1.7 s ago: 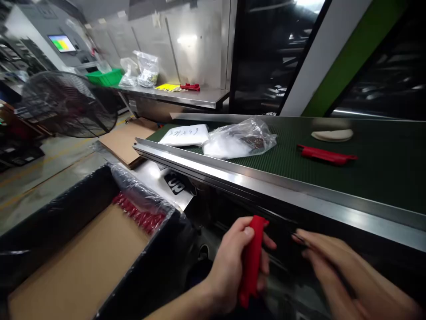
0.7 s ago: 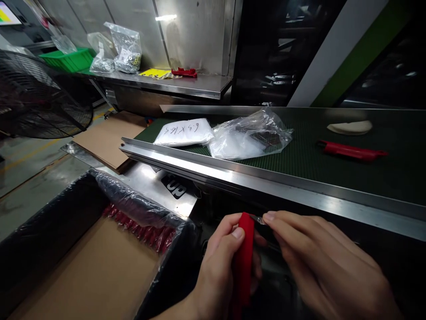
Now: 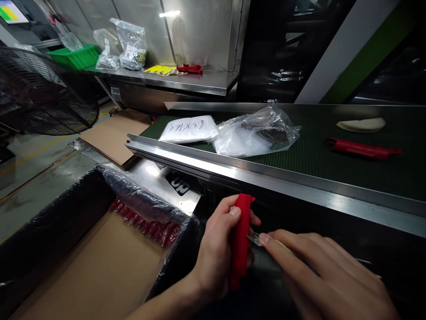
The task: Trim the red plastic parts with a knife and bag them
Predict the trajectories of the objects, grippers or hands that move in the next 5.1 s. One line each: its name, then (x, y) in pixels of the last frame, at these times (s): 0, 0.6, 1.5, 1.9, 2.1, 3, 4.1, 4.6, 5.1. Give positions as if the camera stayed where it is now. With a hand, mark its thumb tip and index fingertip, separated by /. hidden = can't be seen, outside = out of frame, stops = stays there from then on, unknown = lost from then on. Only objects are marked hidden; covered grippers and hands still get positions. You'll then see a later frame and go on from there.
red plastic part: (240, 241) (242, 236) (256, 261) (247, 262) (251, 265) (243, 286) (238, 226) (230, 229) (243, 145)
trimming knife with cream handle: (293, 252) (313, 242) (356, 209) (323, 241) (323, 242) (337, 242) hidden hidden (359, 241)
left hand: (239, 205)/(252, 203) (261, 216)/(252, 199) (286, 268)/(275, 237) (261, 251)/(276, 237) (262, 256)/(282, 247) (247, 254)/(283, 292) (228, 186)/(253, 183) (217, 190)/(240, 185) (258, 144)/(252, 125)
right hand: (287, 266)/(262, 244) (313, 256)/(296, 232) (333, 231)/(322, 204) (316, 260)/(294, 233) (313, 261)/(293, 235) (307, 260)/(285, 247) unknown

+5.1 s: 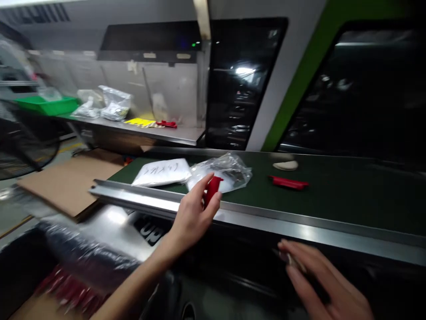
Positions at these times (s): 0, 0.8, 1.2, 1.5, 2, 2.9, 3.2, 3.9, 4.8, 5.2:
red plastic part: (212, 190) (269, 197) stops
red plastic part: (289, 183) (293, 171) (298, 241) (278, 291) (262, 312) (244, 268) (259, 299) (273, 312) outside outside
trimming knife with cream handle: (297, 262) outside (396, 257) (333, 253) (308, 270) (320, 275) (326, 277) (333, 275) (341, 289) (335, 281)
left hand: (220, 191)/(216, 176) (292, 164)/(285, 165) (287, 205)/(291, 202) (269, 246)/(269, 246) (254, 267)/(260, 266) (235, 220)/(242, 232) (278, 272)/(259, 259) (294, 298)/(274, 283) (279, 293)/(285, 296) (278, 299)/(294, 301)
right hand: (296, 255)/(289, 234) (418, 282)/(417, 255) (379, 265)/(367, 240) (324, 264)/(308, 240) (301, 283)/(281, 258) unknown

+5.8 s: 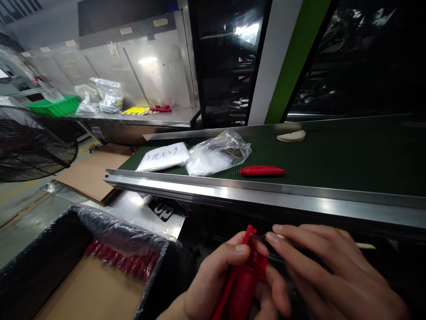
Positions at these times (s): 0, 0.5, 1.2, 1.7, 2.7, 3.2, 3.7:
red plastic part: (242, 278) (244, 280) (217, 259) (188, 246) (209, 214) (208, 244) (229, 233)
trimming knife with cream handle: (313, 241) (319, 242) (318, 197) (318, 177) stops
small clear plastic bag: hidden hidden hidden (212, 159) (230, 190) (231, 226) (241, 239)
left hand: (241, 242)/(270, 262) (242, 241)/(264, 256) (225, 242)/(228, 238) (197, 242)/(198, 239) (225, 195)/(216, 193) (227, 226)/(218, 224) (223, 247)/(218, 216)
right hand: (296, 262)/(270, 241) (297, 262)/(271, 240) (301, 154)/(296, 154) (215, 163)/(223, 162) (226, 179)/(224, 182) (226, 225)/(237, 226) (244, 234)/(239, 235)

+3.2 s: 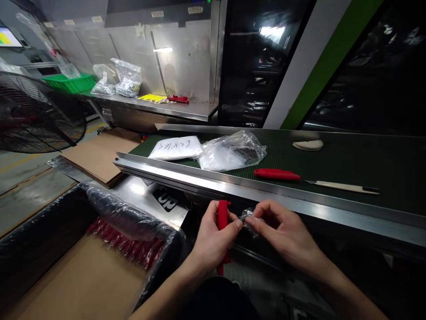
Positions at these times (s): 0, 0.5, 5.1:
red plastic part: (278, 175) (278, 175) (203, 216)
red plastic part: (223, 236) (240, 229) hidden
small clear plastic bag: (248, 221) (257, 236) hidden
left hand: (245, 221)/(234, 218) (233, 241)/(230, 211) (176, 246)/(158, 223)
right hand: (244, 220)/(252, 223) (265, 231)/(260, 230) (222, 227)/(211, 215)

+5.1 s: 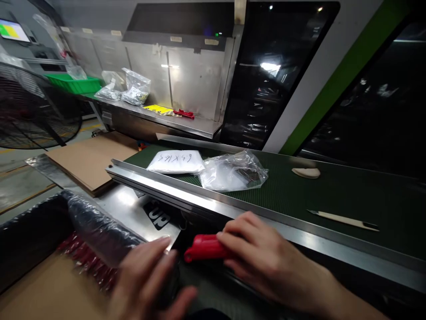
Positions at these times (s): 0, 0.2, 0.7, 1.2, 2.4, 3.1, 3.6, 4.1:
red plastic part: (210, 248) (208, 276) (195, 278) (227, 221) (195, 260) (196, 277) (196, 280) (210, 274)
small clear plastic bag: hidden hidden (225, 179) (246, 203) (218, 231) (228, 252) (227, 260) (239, 257)
left hand: (173, 282)/(161, 257) (213, 278)/(209, 230) (204, 265)/(202, 248) (248, 208)/(229, 196) (205, 230)/(195, 223) (207, 246)/(199, 238) (209, 253)/(200, 241) (225, 254)/(214, 243)
right hand: (233, 265)/(221, 249) (217, 305)/(207, 259) (226, 184)/(233, 185) (245, 194)/(243, 198) (232, 184)/(237, 185) (231, 177)/(235, 176) (228, 177)/(230, 174) (261, 211)/(250, 205)

